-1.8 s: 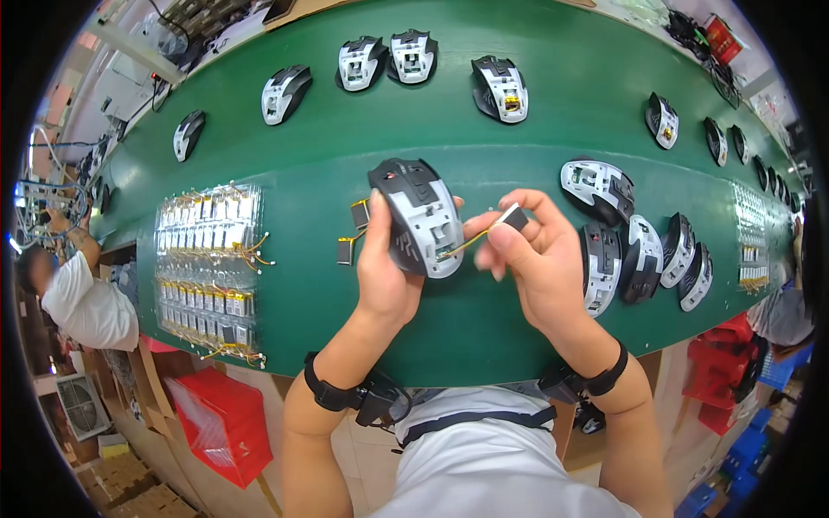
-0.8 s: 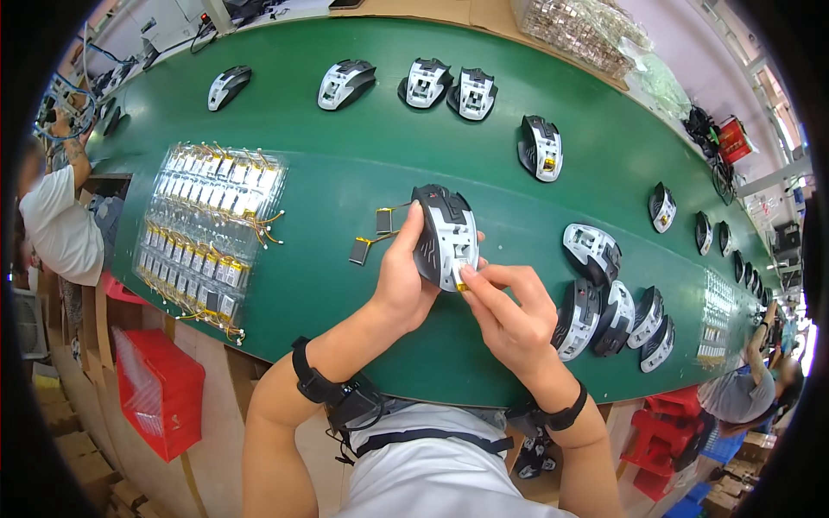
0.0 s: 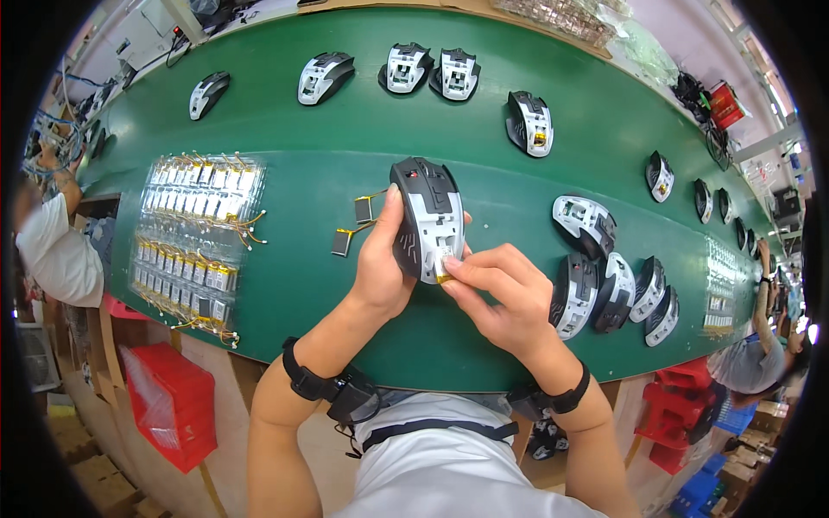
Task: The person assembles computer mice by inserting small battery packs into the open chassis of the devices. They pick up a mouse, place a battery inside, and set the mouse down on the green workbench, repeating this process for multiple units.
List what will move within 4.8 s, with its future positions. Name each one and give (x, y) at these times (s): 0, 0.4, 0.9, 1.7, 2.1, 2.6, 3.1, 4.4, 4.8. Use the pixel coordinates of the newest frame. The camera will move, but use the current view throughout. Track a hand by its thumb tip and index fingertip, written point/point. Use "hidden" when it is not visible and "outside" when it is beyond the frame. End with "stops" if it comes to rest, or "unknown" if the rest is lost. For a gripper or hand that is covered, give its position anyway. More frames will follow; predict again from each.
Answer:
black and white mouse chassis: (427, 220) (451, 221) (456, 220) (437, 227) (435, 225) (429, 225) (433, 225) (531, 186) (551, 119)
small battery pack with wires: (443, 267) (446, 272) (446, 271) (452, 253) (456, 252) (453, 254) (446, 255) (532, 209) (556, 139)
left hand: (383, 186)/(446, 184) (380, 190)/(452, 184) (376, 195)/(454, 191) (387, 188)/(443, 190) (380, 196)/(439, 192) (371, 206)/(431, 190) (370, 199)/(432, 188) (413, 122)/(472, 150) (529, 104)/(511, 96)
right hand: (447, 283)/(453, 264) (442, 296)/(448, 275) (443, 292)/(458, 280) (465, 263)/(472, 254) (461, 265)/(474, 263) (452, 265)/(458, 259) (442, 284)/(449, 263) outside outside

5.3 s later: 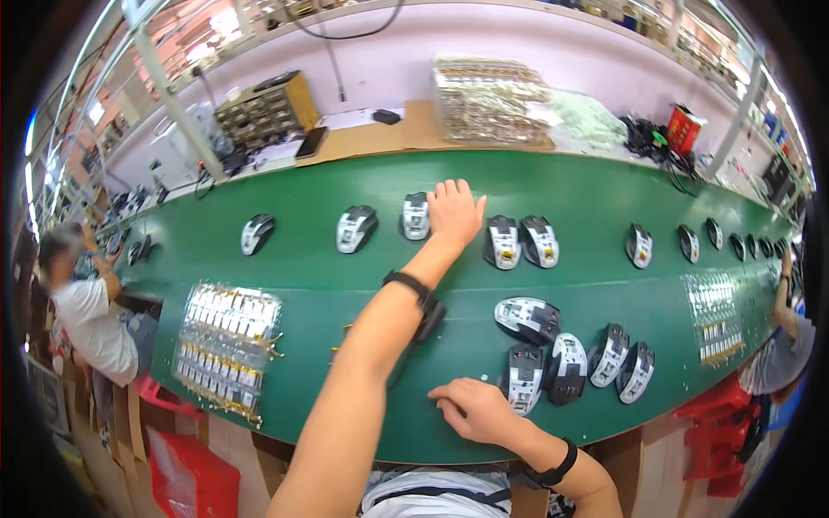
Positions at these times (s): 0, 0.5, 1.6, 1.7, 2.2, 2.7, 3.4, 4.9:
black and white mouse chassis: (416, 222) (429, 204) (300, 308) (302, 319) (322, 336) (334, 354) (351, 356) (353, 357)
small battery pack with wires: hidden hidden (378, 357) (376, 352) (419, 367) hidden hidden hidden
left hand: (490, 209)/(461, 196) (470, 218)/(436, 173) (326, 289)/(338, 271) (341, 298)/(352, 282) (371, 304)/(391, 292) (394, 340)/(418, 319) (405, 343)/(423, 329) (407, 345)/(424, 328)
right hand: (445, 403)/(436, 396) (438, 406)/(433, 399) (376, 326)/(376, 322) (392, 326)/(394, 311) (433, 326)/(437, 339) (443, 326)/(449, 337) (447, 325)/(453, 328) (448, 321)/(452, 326)

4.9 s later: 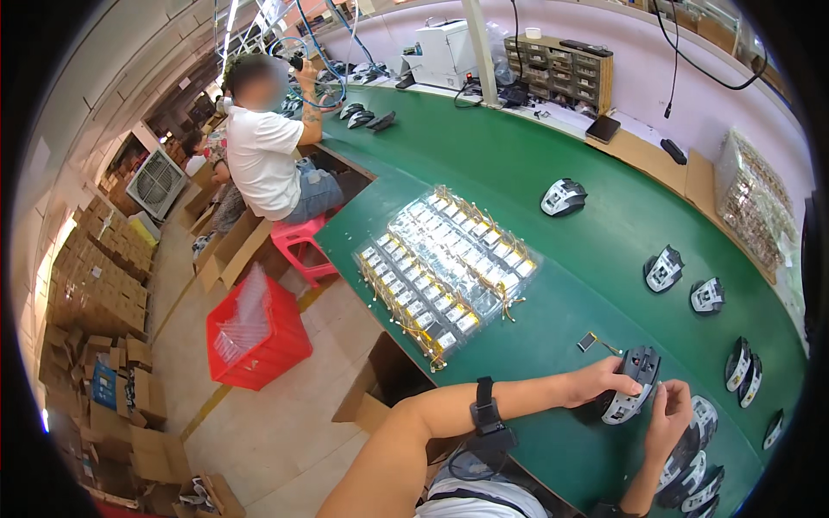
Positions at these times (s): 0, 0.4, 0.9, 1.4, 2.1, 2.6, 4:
black and white mouse chassis: (630, 385) (626, 342) (638, 355) (619, 365) (618, 370) (619, 368) (625, 379)
small battery pack with wires: hidden (632, 409) (649, 414) hidden hidden hidden hidden
left hand: (637, 389)/(647, 380) (629, 353)/(641, 313) (637, 362)/(654, 327) (624, 331)/(641, 353) (622, 333)/(639, 358) (619, 329)/(635, 364) (607, 363)/(647, 331)
right hand: (663, 386)/(661, 392) (645, 389)/(642, 390) (638, 396)/(641, 396) (620, 409)/(629, 405) (618, 407)/(626, 406) (611, 415)/(618, 404) (608, 410)/(598, 414)

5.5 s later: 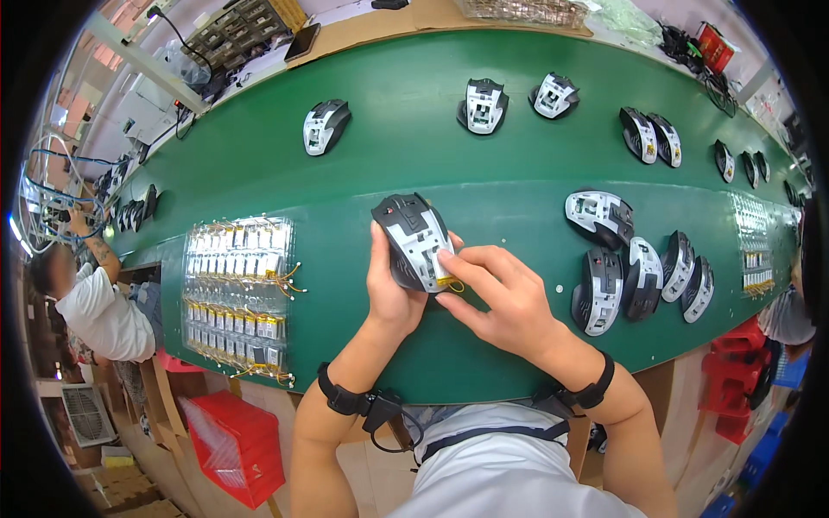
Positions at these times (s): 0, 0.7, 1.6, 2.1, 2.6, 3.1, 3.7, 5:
right hand: (454, 284)/(450, 259) (452, 297)/(444, 275) (448, 304)/(446, 282) (450, 305)/(445, 285) (463, 290)/(457, 282) (452, 301)/(455, 288) (451, 295)/(458, 290) (451, 285)/(461, 278)

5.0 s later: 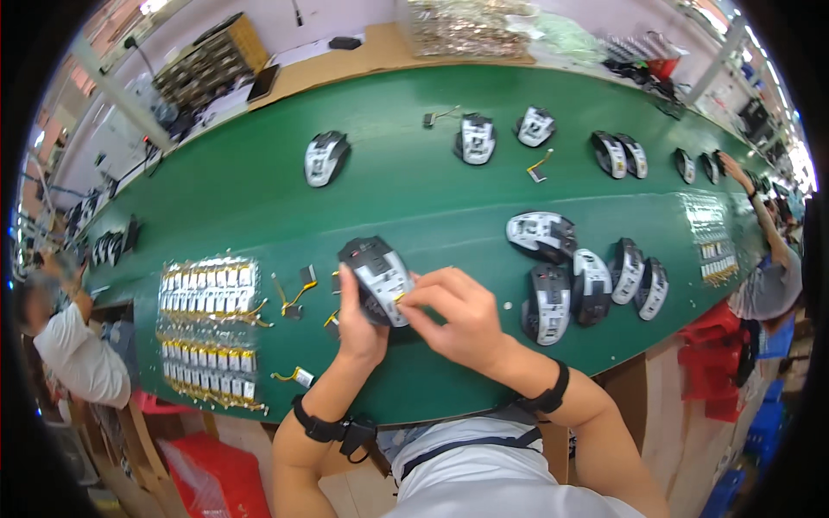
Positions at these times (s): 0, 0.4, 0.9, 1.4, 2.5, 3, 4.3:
black and white mouse chassis: (378, 280) (356, 276) (351, 276) (353, 284) (423, 265) (427, 246) hidden
small battery pack with wires: (398, 300) (377, 288) (372, 289) (361, 309) hidden hidden hidden
left hand: (338, 267)/(391, 251) (316, 267)/(365, 252) (311, 265)/(356, 245) (312, 268)/(359, 245) (417, 248)/(425, 239) (404, 233)/(428, 228) (386, 302)/(398, 278)
right hand: (407, 309)/(415, 301) (399, 331)/(384, 300) (398, 339)/(381, 301) (552, 134)/(547, 123) unknown

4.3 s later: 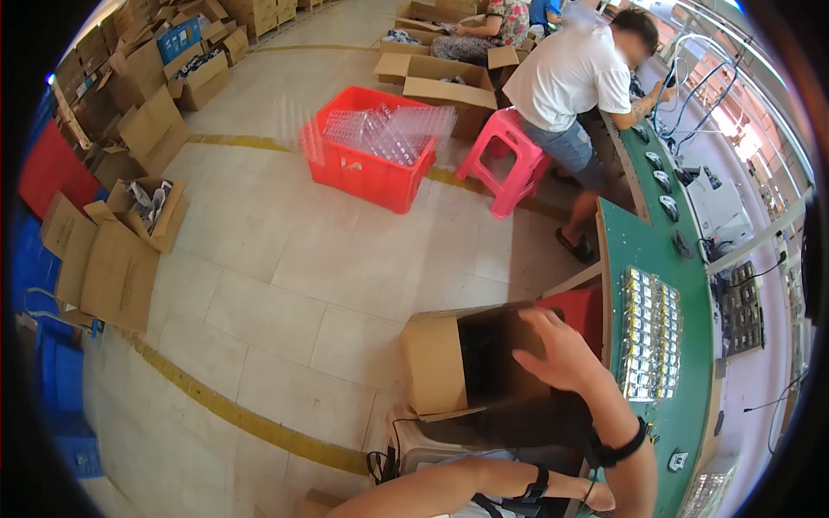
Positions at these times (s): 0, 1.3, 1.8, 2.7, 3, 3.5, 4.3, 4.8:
black and white mouse chassis: hidden outside outside (634, 515) outside hidden outside outside
black and white mouse chassis: outside outside outside outside outside outside outside (656, 478)
left hand: (632, 496)/(632, 498) (665, 511)/outside (659, 498)/outside (650, 493)/(640, 515) (646, 502)/outside outside outside (644, 492)/(669, 473)
right hand: (523, 355)/(530, 315) outside outside outside outside unknown

